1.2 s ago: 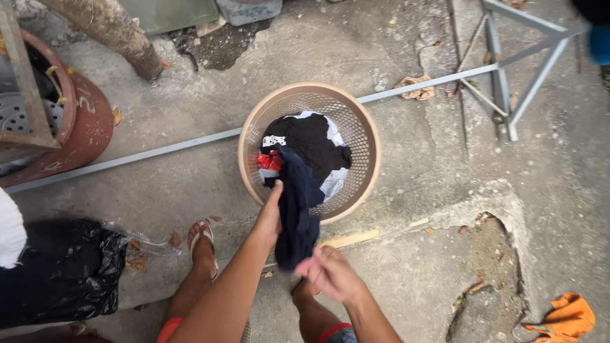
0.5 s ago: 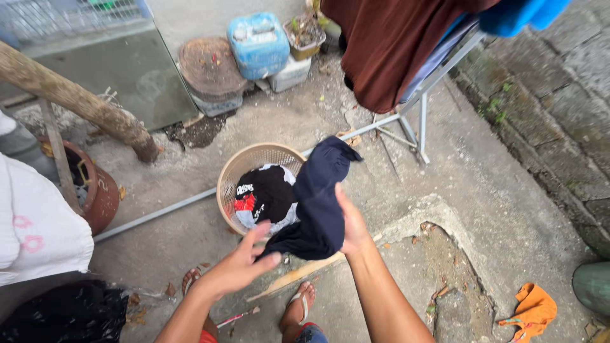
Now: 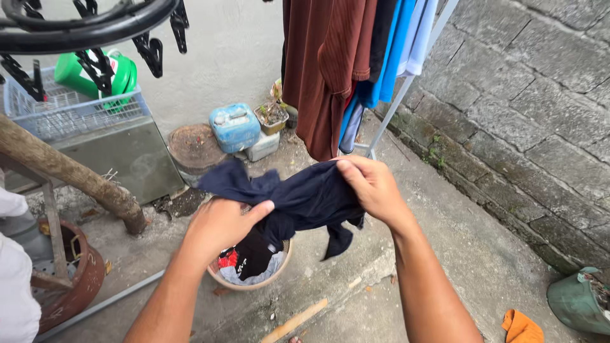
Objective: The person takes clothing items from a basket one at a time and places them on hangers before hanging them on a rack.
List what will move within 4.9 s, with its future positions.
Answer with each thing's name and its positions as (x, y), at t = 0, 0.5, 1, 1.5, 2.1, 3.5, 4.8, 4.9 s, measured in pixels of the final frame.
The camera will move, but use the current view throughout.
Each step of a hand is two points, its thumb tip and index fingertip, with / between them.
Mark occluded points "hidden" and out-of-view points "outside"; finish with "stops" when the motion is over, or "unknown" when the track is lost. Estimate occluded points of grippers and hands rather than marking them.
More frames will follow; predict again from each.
navy blue t-shirt: (295, 200) (292, 213) (314, 207) (224, 210) outside (82, 247) (225, 226) (222, 225)
white wire hanger: hidden hidden hidden hidden outside (166, 249) (149, 87) (142, 82)
left hand: (276, 200)/(261, 185) (220, 127)/(213, 119) (277, 170)/(282, 171) (148, 177)/(138, 154) outside (4, 190)/(23, 166) (32, 160)/(7, 159) (30, 161)/(5, 161)
right hand: (338, 166)/(327, 167) (328, 206)/(334, 196) (327, 148)/(323, 162) (243, 192)/(266, 168) outside (172, 213)/(148, 195) (391, 150)/(395, 146) (400, 140)/(406, 131)

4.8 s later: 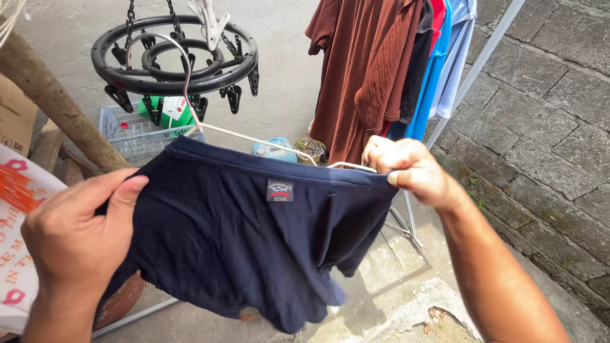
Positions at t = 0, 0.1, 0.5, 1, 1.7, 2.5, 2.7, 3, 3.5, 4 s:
navy blue t-shirt: (257, 233) (255, 232) (265, 229) (257, 222) (282, 206) (340, 191) (346, 135) (339, 85) (355, 73) (341, 157)
white wire hanger: (214, 130) (210, 127) (254, 134) (295, 105) (312, 63) (355, 32) outside outside outside hidden
left hand: (139, 175)/(125, 173) (137, 175)/(123, 175) (188, 176)/(181, 169) (103, 131)/(120, 140) (188, 136)/(183, 131) (305, 159)/(319, 130) (328, 156)/(341, 129) (332, 142)/(346, 120) (340, 173)/(336, 136) (331, 238)/(329, 233)
right hand: (392, 184)/(397, 182) (398, 176)/(406, 170) (343, 167)/(351, 160) (373, 166)/(368, 156) (415, 133)/(414, 115) (445, 113)/(438, 128) (452, 20)/(454, 37) outside (363, 120)/(370, 125) (332, 219)/(334, 217)

